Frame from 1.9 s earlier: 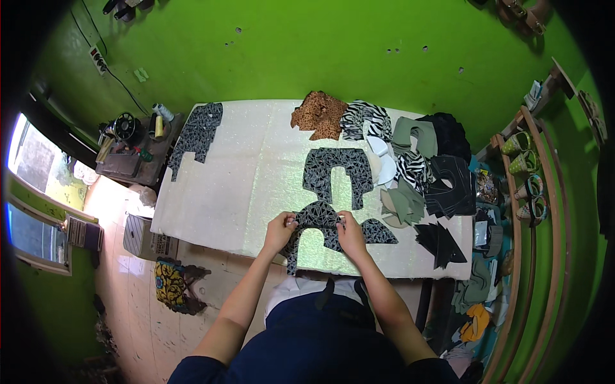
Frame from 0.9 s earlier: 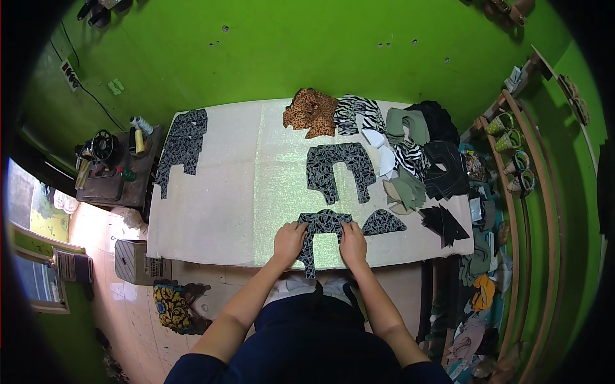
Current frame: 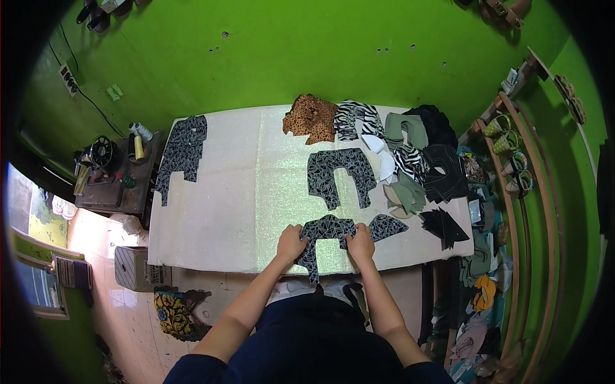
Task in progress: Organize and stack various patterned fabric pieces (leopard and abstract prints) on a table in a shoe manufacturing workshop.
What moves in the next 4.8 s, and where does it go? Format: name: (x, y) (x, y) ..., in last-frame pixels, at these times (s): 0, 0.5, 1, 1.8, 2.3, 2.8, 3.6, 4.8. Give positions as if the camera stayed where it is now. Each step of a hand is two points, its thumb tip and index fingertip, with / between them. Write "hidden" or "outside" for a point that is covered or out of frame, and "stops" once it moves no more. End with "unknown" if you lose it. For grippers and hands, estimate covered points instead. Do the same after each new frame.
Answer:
black patterned U-shaped fabric piece: (314, 233) (308, 235) (294, 232) (185, 203) (180, 184) (180, 184) (178, 186) (171, 181)
small black patterned triangular fabric piece: (329, 226) (324, 227) (310, 221) (196, 195) (190, 176) (189, 177) (188, 179) (180, 175)
left hand: (307, 240)/(300, 230) (302, 240)/(299, 234) (288, 240)/(285, 233) (181, 209)/(177, 203) (176, 190)/(173, 184) (175, 190)/(173, 184) (175, 192)/(173, 187) (182, 204)/(179, 190)
right hand: (346, 236)/(358, 227) (345, 235)/(355, 228) (334, 231)/(333, 230) (217, 202)/(219, 204) (209, 188)/(213, 187) (208, 190)/(215, 188) (209, 191)/(214, 188) (193, 200)/(194, 186)

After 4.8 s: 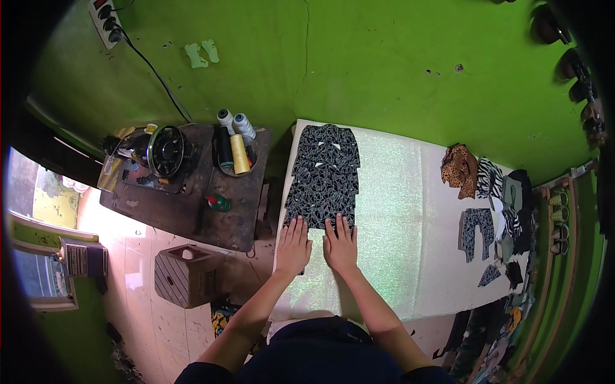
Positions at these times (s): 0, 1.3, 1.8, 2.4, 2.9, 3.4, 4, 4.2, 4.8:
black patterned U-shaped fabric piece: (476, 217) (476, 217) (476, 217) (474, 217) (479, 230) (457, 274) (461, 278) stops
left hand: (311, 242)/(304, 223) (423, 269)/(423, 253) (454, 238)/(447, 234) (455, 241)/(452, 229) (454, 251)/(452, 241) (430, 290)/(426, 279) (441, 295)/(440, 281) (459, 288)/(458, 276) (472, 284)/(466, 273)
right hand: (326, 237)/(329, 220) (427, 265)/(433, 250) (475, 241)/(477, 238) (470, 229)/(478, 222) (481, 243)/(486, 234) (462, 281)/(469, 267) (478, 285)/(480, 280) (483, 275)/(487, 268) (481, 273)/(484, 265)

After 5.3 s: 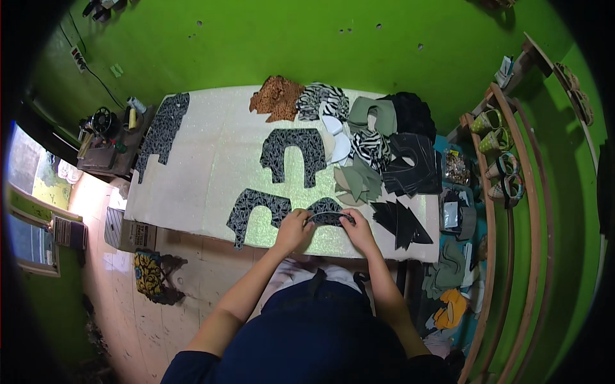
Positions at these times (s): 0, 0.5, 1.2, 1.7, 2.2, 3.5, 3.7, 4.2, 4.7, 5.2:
black patterned U-shaped fabric piece: (254, 199) (254, 199) (254, 199) (250, 204) (249, 202) (201, 218) (182, 216) (151, 176) (148, 167) (150, 166)
small black patterned triangular fabric piece: (327, 216) (326, 214) (268, 203) (270, 204) (269, 202) (218, 212) (197, 209) (163, 174) (158, 165) (159, 164)
left hand: (311, 223)/(310, 214) (308, 220)/(307, 214) (250, 211)/(252, 201) (253, 213)/(256, 204) (254, 212)/(253, 198) (206, 223)/(205, 222) (186, 223)/(187, 222) (154, 182)/(154, 180) (153, 173)/(152, 170) (154, 174)/(153, 170)
right hand: (341, 219)/(341, 214) (340, 220)/(345, 211) (285, 216)/(291, 210) (288, 217)/(295, 211) (288, 219)/(298, 210) (243, 223)/(246, 219) (220, 219)/(222, 214) (182, 185)/(187, 180) (177, 174)/(184, 169) (177, 175)/(184, 167)

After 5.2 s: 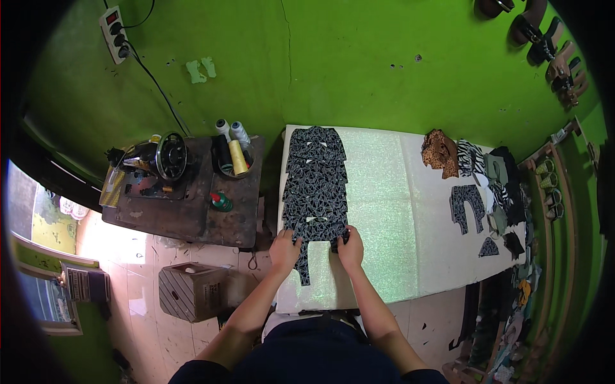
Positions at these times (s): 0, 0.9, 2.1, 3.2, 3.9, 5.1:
left hand: (299, 239)/(292, 233) (302, 241)/(301, 227) (417, 263)/(417, 249) (448, 239)/(442, 226) (448, 217)/(436, 209) (453, 211)/(450, 207)
right hand: (341, 237)/(348, 226) (334, 245)/(334, 230) (432, 256)/(434, 245) (467, 239)/(465, 234) (462, 207)/(469, 201) (469, 202)/(471, 190)

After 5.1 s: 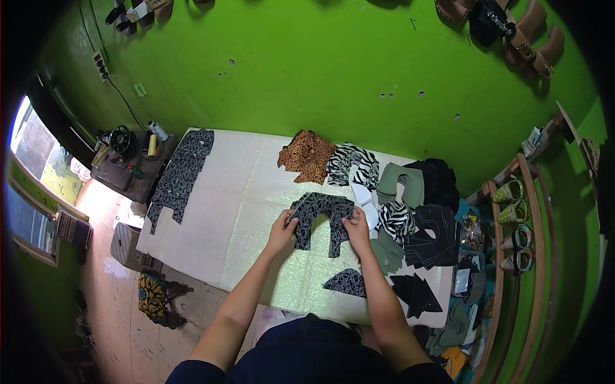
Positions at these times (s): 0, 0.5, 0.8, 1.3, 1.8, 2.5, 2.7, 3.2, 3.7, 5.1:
black patterned U-shaped fabric piece: (316, 204) (300, 237) (286, 255) (285, 268) (277, 266) (277, 266) (277, 266) (277, 266) (278, 272) (280, 271)
small black patterned triangular fabric piece: (346, 282) (346, 282) (346, 282) (346, 282) (345, 281) (345, 297) (344, 296) (302, 278) (292, 271) (290, 270)
left hand: (297, 219)/(297, 214) (276, 249)/(275, 243) (266, 270)/(265, 265) (262, 280)/(261, 269) (321, 288)/(320, 275) (328, 294)/(329, 286) (325, 297)/(325, 291) (281, 278)/(281, 272) (273, 275)/(275, 267) (271, 278)/(275, 273)
right hand: (343, 218)/(355, 206) (330, 251)/(332, 244) (318, 272)/(324, 261) (324, 287)/(327, 278) (355, 285)/(366, 275) (352, 301)/(355, 296) (353, 299)/(356, 294) (317, 288)/(323, 277) (309, 285)/(313, 276) (306, 286)/(307, 280)

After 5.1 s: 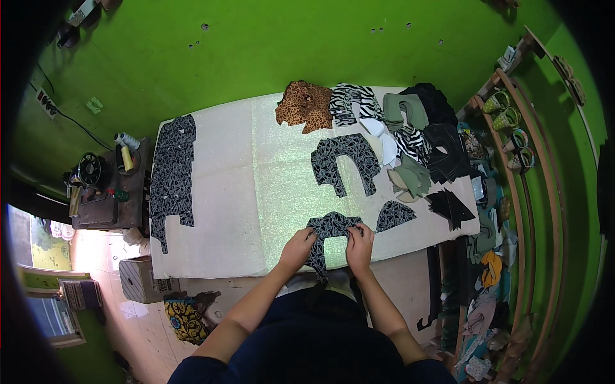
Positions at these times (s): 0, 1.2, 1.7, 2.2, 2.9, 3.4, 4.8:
black patterned U-shaped fabric piece: (321, 230) (325, 229) (279, 234) (191, 233) (177, 222) stops
small black patterned triangular fabric piece: (335, 224) (340, 222) (293, 224) (203, 224) (187, 212) stops
left hand: (313, 242)/(315, 234) (316, 235)/(313, 231) (271, 240)/(265, 235) (186, 240)/(181, 235) (173, 226)/(172, 215) (174, 227)/(173, 217) (183, 233)/(177, 215)
right hand: (351, 235)/(349, 229) (355, 229)/(363, 220) (318, 230)/(316, 222) (225, 231)/(229, 221) (204, 223)/(203, 214) (206, 224)/(203, 216) (188, 233)/(192, 216)

